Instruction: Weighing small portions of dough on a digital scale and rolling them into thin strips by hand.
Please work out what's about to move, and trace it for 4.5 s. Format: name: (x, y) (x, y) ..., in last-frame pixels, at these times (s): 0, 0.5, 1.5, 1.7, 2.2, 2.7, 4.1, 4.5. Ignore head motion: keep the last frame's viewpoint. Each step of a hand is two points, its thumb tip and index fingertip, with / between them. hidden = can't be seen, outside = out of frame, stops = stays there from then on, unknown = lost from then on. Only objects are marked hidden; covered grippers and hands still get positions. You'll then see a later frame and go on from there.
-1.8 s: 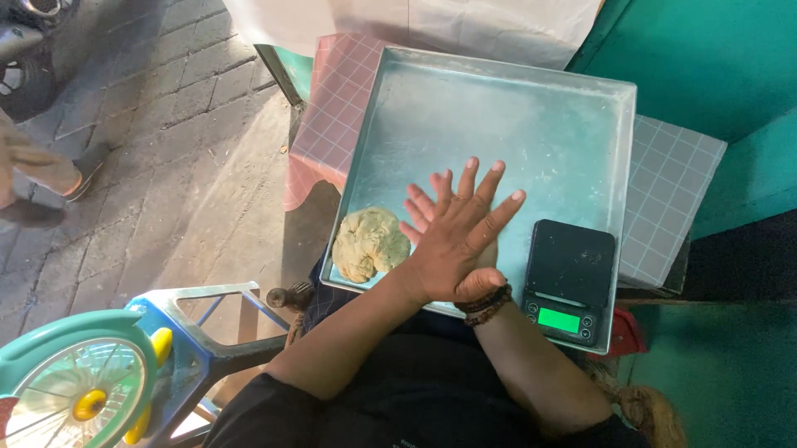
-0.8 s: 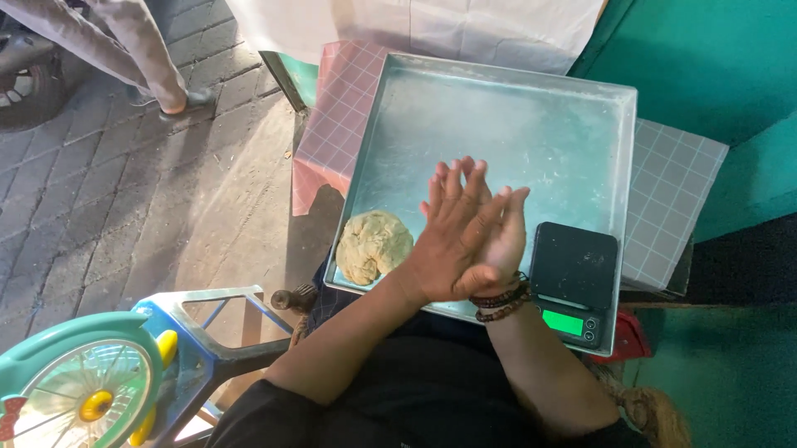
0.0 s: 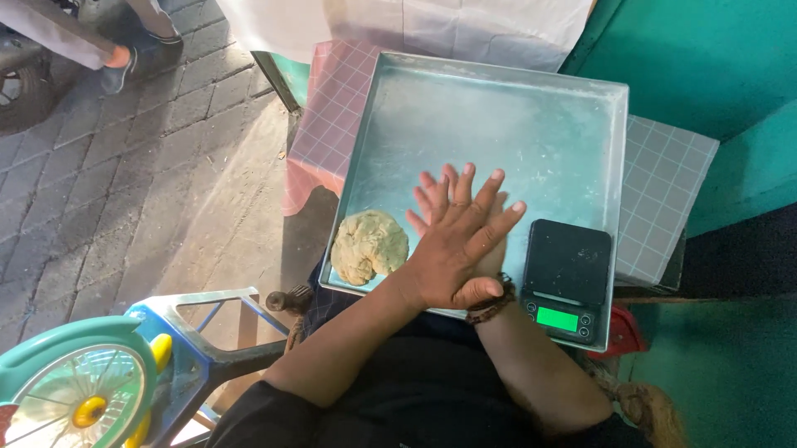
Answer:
left hand: (507, 300)/(522, 204) (482, 272)/(493, 178) (504, 299)/(519, 197) (488, 268)/(489, 181) (509, 299)/(520, 204) (492, 271)/(497, 179) (426, 163)/(408, 106) (309, 141)/(297, 141)
right hand: (522, 186)/(449, 159) (520, 181)/(447, 156) (512, 192)/(453, 167) (512, 188)/(447, 164) (524, 190)/(456, 156) (527, 242)/(489, 165) (441, 198)/(426, 184) (465, 203)/(456, 202)

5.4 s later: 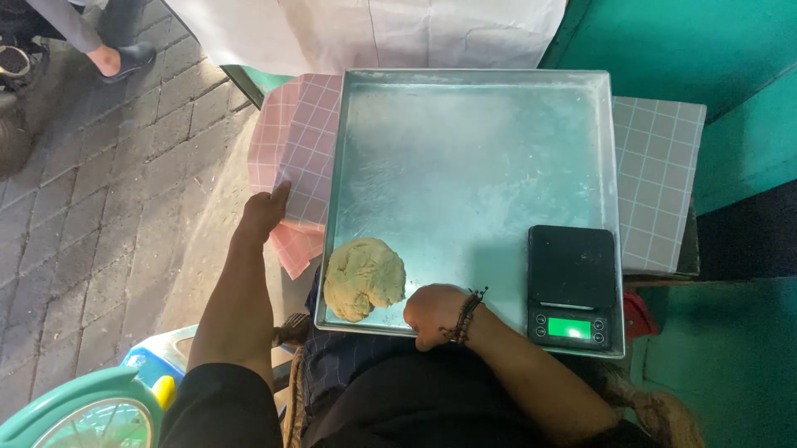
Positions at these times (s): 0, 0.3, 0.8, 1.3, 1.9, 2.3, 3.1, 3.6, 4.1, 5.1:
left hand: (294, 182)/(281, 213) (286, 188)/(277, 215) (319, 199)/(298, 188) (334, 228)/(328, 212) (377, 234)/(371, 215) (421, 223)/(421, 201) (400, 242)/(403, 156) (453, 311)/(473, 214) (433, 288)/(456, 189) (445, 336)/(475, 217)
right hand: (417, 342)/(433, 334) (419, 340)/(435, 333) (448, 224)/(442, 214) (430, 212)/(453, 183) (452, 232)/(438, 215) (442, 244)/(433, 227) (454, 257)/(405, 208) (528, 227)/(466, 177) (482, 232)/(444, 199) (505, 227)/(464, 181)

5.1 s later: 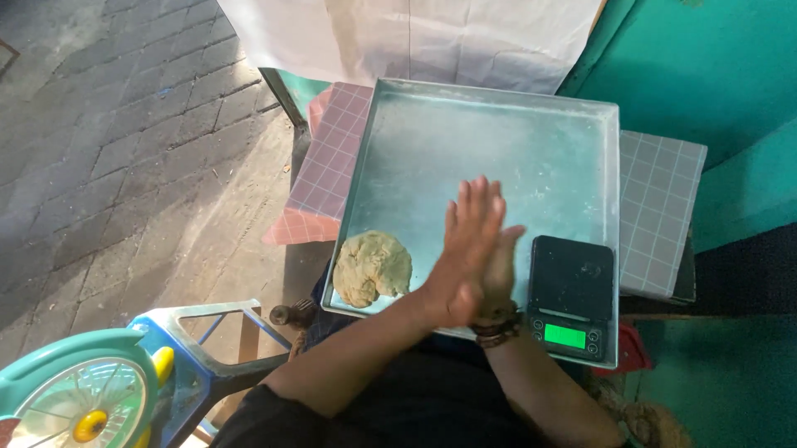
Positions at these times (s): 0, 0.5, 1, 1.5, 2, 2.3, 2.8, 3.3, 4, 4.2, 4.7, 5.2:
small piece of dough: hidden hidden (479, 267) (472, 260) (469, 261) (468, 262) (465, 263) (466, 259) (469, 255) (485, 259) (465, 249) (489, 256)
left hand: (463, 301)/(497, 200) (450, 266)/(473, 175) (462, 283)/(487, 197) (445, 261)/(472, 183) (452, 283)/(493, 197) (451, 297)/(498, 201) (433, 255)/(455, 174) (459, 289)/(490, 198) (464, 284)/(491, 200) (455, 276)/(482, 193) (435, 217)/(459, 164) (462, 261)/(489, 196)
right hand: (519, 222)/(483, 180) (519, 217)/(471, 175) (532, 211)/(490, 178) (542, 218)/(513, 173) (514, 219)/(495, 182) (511, 222)/(493, 180) (536, 225)/(513, 181) (541, 226)/(505, 177) (528, 217)/(489, 170) (544, 216)/(517, 172) (539, 219)/(508, 180) (536, 216)/(510, 174)

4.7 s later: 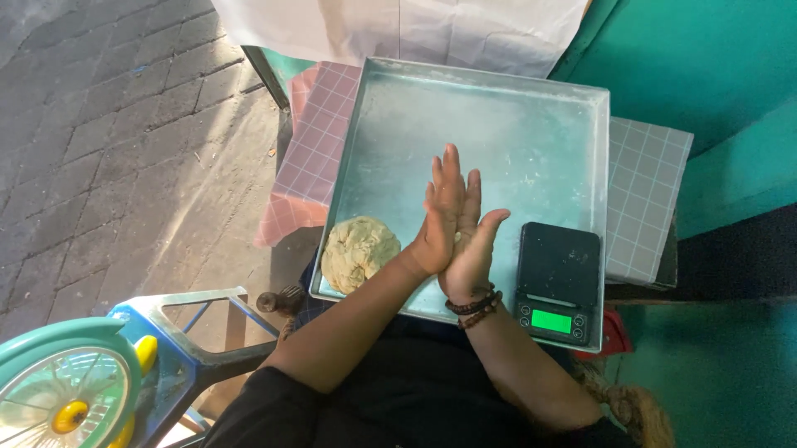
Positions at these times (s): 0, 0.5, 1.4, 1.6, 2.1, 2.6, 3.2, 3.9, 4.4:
small piece of dough: (457, 236) (481, 243) (473, 232) (471, 235) (468, 242) (464, 241) (460, 243) (471, 246) hidden
left hand: (428, 203)/(453, 150) (454, 247)/(482, 183) (447, 202)/(476, 162) (428, 180)/(449, 154) (437, 214)/(471, 167) (471, 217)/(477, 167) (434, 218)/(463, 162) (453, 238)/(471, 181) (435, 202)/(459, 159)
right hand: (531, 208)/(501, 168) (528, 204)/(503, 162) (511, 193)/(505, 166) (508, 199)/(506, 175) (522, 197)/(512, 170) (521, 197)/(508, 165) (520, 203)/(504, 167) (530, 195)/(505, 170) (493, 197)/(485, 176)

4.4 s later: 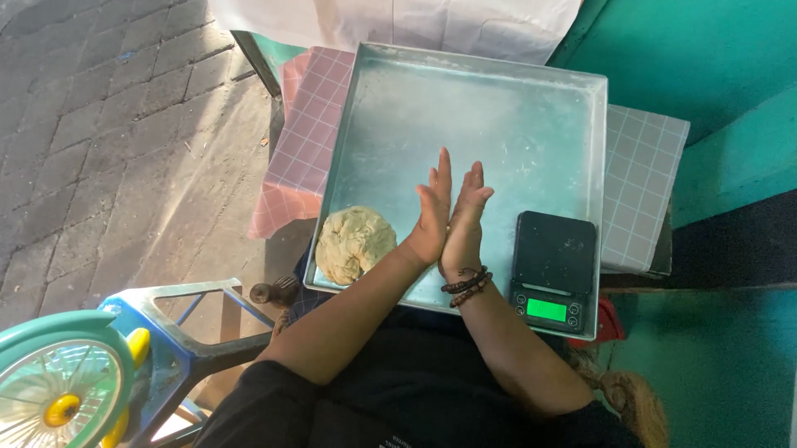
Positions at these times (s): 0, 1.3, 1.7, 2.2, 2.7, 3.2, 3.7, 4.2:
small piece of dough: hidden hidden (428, 208) (448, 212) hidden hidden hidden hidden
left hand: (432, 190)/(456, 146) (454, 200)/(462, 185) (406, 166)/(425, 156) (426, 214)/(431, 180) (439, 250)/(442, 217) (437, 240)/(440, 210) (436, 232)/(439, 198) (434, 221)/(438, 189)
right hand: (490, 185)/(482, 164) (492, 175)/(500, 175) (429, 218)/(430, 200) (471, 209)/(464, 198) (441, 247)/(448, 210) (437, 243)/(446, 206) (438, 233)/(447, 193) (434, 220)/(451, 185)

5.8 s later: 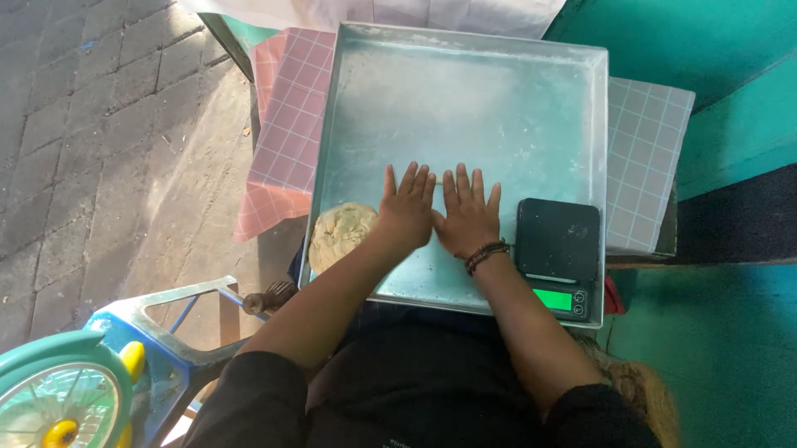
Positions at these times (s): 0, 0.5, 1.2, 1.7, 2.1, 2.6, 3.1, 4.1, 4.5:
small piece of dough: (440, 183) (443, 181) (439, 185) (447, 172) (449, 185) (444, 215) (443, 209) (441, 196) (444, 191)
left hand: (426, 218)/(432, 181) (411, 209)/(424, 172) (433, 220)/(436, 183) (421, 205)/(433, 168) (422, 192)/(432, 180) (423, 246)/(433, 213) (431, 230)/(436, 199) (430, 218)/(433, 182) (422, 206)/(431, 172)
right hand: (430, 212)/(447, 175) (439, 202)/(463, 172) (429, 216)/(444, 183) (440, 195)/(462, 165) (462, 188)/(464, 192) (455, 234)/(455, 201) (433, 246)/(441, 203) (431, 215)/(454, 179) (436, 205)/(462, 170)

